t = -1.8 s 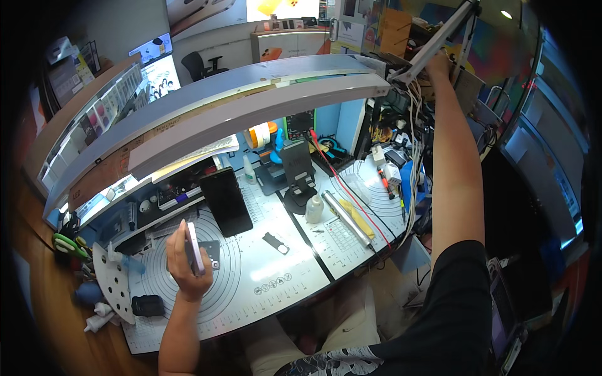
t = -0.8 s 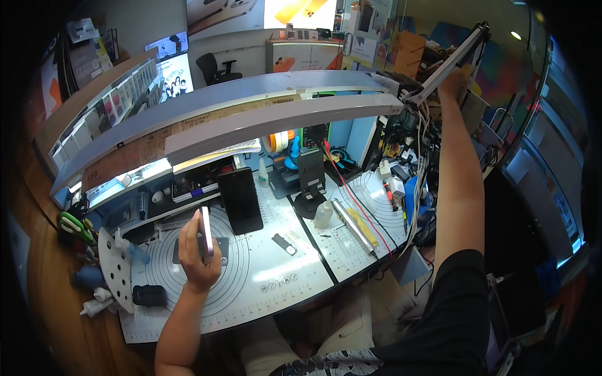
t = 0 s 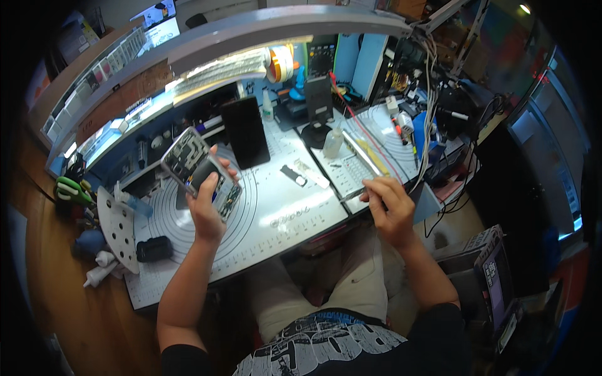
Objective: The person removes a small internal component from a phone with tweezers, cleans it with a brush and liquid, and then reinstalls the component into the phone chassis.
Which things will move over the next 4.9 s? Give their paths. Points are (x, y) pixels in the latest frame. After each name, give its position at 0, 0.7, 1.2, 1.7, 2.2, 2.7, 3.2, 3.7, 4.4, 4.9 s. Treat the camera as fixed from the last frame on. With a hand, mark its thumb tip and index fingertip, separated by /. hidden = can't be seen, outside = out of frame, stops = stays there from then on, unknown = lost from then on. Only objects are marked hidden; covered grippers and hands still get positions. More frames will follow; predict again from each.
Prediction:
opened smartphone chassis: (201, 175) (238, 181) (235, 184) (233, 184) (237, 182) (243, 174) (244, 176) (238, 173) (244, 175) (244, 175)
curved metal tweezers: (364, 193) (317, 206) (282, 212) (279, 212) (284, 209) stops
small green circuit board: (229, 201) (258, 214) (256, 216) (254, 212) (258, 210) (264, 203) (265, 202) (260, 199) (265, 204) (265, 204)
left hand: (214, 176)/(215, 148) (228, 169)/(262, 160) (227, 170)/(259, 163) (222, 168)/(253, 160) (238, 177)/(256, 167) (259, 210)/(256, 164) (259, 209)/(257, 167) (256, 204)/(251, 162) (257, 208)/(255, 166) (258, 208)/(256, 167)
right hand: (372, 191)/(366, 180) (315, 211)/(312, 200) (282, 216)/(282, 208) (279, 215)/(279, 206) (281, 212)/(282, 202) stops

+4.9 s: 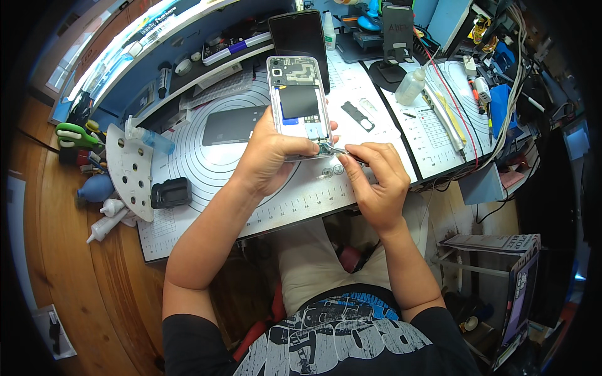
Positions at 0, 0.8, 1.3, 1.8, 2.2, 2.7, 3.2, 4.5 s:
opened smartphone chassis: (300, 106) (299, 108) (321, 116) (321, 117) (320, 119) (321, 122) (323, 130) (328, 151)
curved metal tweezers: (350, 154) (372, 170) (353, 171) (359, 163) (360, 163) (400, 161) (410, 162) (405, 172)
small green circuit board: (323, 148) (317, 148) (321, 164) (328, 166) (325, 164) (356, 142) (361, 144) (354, 162)
left hand: (314, 151)/(316, 100) (314, 132)/(314, 98) (312, 114)/(330, 109) (325, 163)/(332, 116) (323, 146)/(326, 115) (322, 135)/(329, 120) (325, 141)/(312, 85) (340, 170)/(342, 160)
right hand: (346, 157)/(351, 150) (341, 162)/(352, 143) (336, 178)/(338, 159) (334, 168)/(339, 161) (337, 167)/(345, 160) (372, 148)/(375, 137) (380, 145)/(371, 139) (372, 168)/(367, 160)

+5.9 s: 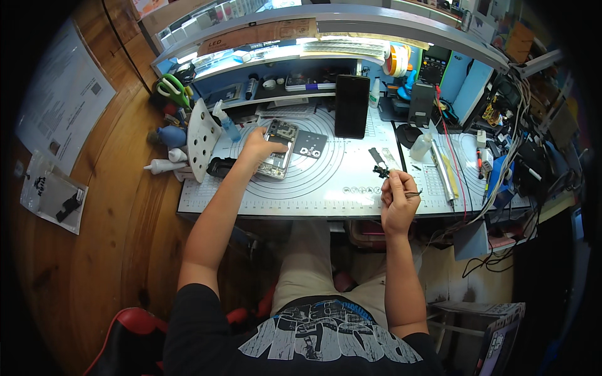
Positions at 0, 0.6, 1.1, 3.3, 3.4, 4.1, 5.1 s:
curved metal tweezers: (407, 194) (401, 191) (403, 192) (417, 150) (417, 150) (416, 148) (411, 154)
long white LED desk lamp: (414, 31) (414, 31) (421, 49) (421, 106) (421, 106) (420, 104) (417, 98)
left hand: (286, 149)/(274, 135) (288, 155)/(271, 133) (343, 58)/(351, 29) (356, 110)/(355, 74) (357, 109)/(354, 76) (351, 116)/(349, 79) (351, 90)/(352, 81)
right hand: (393, 174)/(389, 174) (382, 174)/(380, 170) (383, 174)/(381, 170) (375, 135)/(382, 128) (375, 135)/(382, 128) (374, 135)/(381, 125) (363, 139)/(370, 124)

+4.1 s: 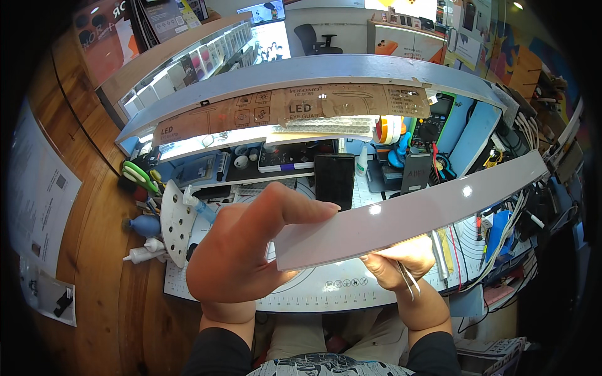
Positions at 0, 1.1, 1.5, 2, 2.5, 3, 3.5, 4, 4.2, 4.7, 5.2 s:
curved metal tweezers: (403, 273) (398, 267) (394, 258) (371, 262) (373, 277) hidden hidden hidden hidden hidden hidden
small green circuit board: hidden hidden (355, 235) (325, 243) (314, 241) (319, 244) stops
long white LED desk lamp: (414, 212) (410, 205) (408, 195) (408, 225) stops
left hand: (322, 255)/(317, 215) (319, 229)/(324, 200) (315, 247)/(322, 206) (295, 244)/(280, 219) (288, 245)/(280, 229) (293, 248)/(290, 232) (293, 250)/(290, 236) stops
right hand: (353, 254)/(362, 247) (342, 250)/(351, 234) (339, 246)/(350, 224) (322, 249)/(329, 229) (335, 252)/(333, 236) (332, 254)/(332, 234) (335, 254)/(338, 234) (338, 251)/(340, 231) (339, 250)/(341, 231) (341, 248)/(343, 229) (342, 247)/(344, 228)

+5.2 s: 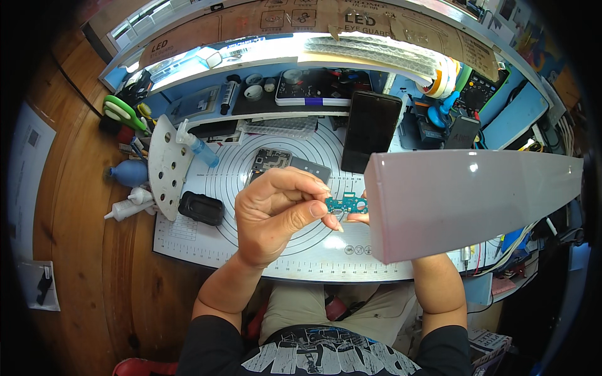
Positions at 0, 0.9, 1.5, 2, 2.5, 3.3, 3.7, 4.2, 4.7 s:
small green circuit board: (347, 204) (341, 202) (325, 162) (360, 206) (360, 237) stops
clear squeeze bottle with needle tip: (450, 195) (450, 195) (450, 195) (450, 195) (438, 222) (428, 233) (427, 234) (445, 220) (499, 188)
left hand: (318, 209)/(317, 193) (315, 206)/(316, 192) (324, 170)/(324, 157) (362, 205)/(366, 184) (352, 235)/(353, 230) (352, 236)/(354, 231) (352, 236)/(353, 231) (348, 234)/(349, 230) (351, 233)/(353, 227)
right hand: (366, 206)/(371, 185) (359, 223)/(362, 205) (358, 188)/(370, 161) (480, 210)/(489, 205) (431, 224)/(427, 205) (430, 235)/(409, 223) (428, 236)/(408, 224) (438, 219)/(436, 203) (492, 180)/(509, 176)

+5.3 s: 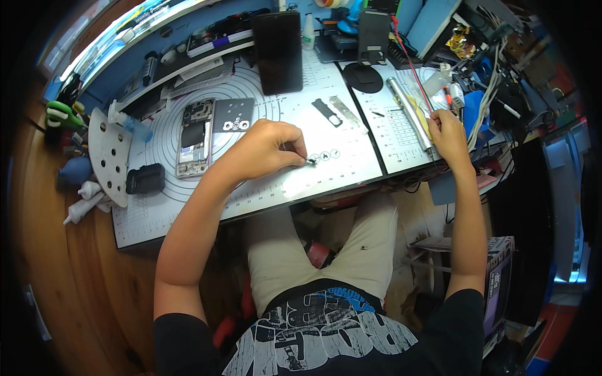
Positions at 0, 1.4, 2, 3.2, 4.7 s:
curved metal tweezers: hidden (434, 120) (344, 171) (334, 172) (333, 170)
right hand: (429, 120)/(432, 119) (428, 125)/(428, 107) (352, 184)/(338, 166) stops

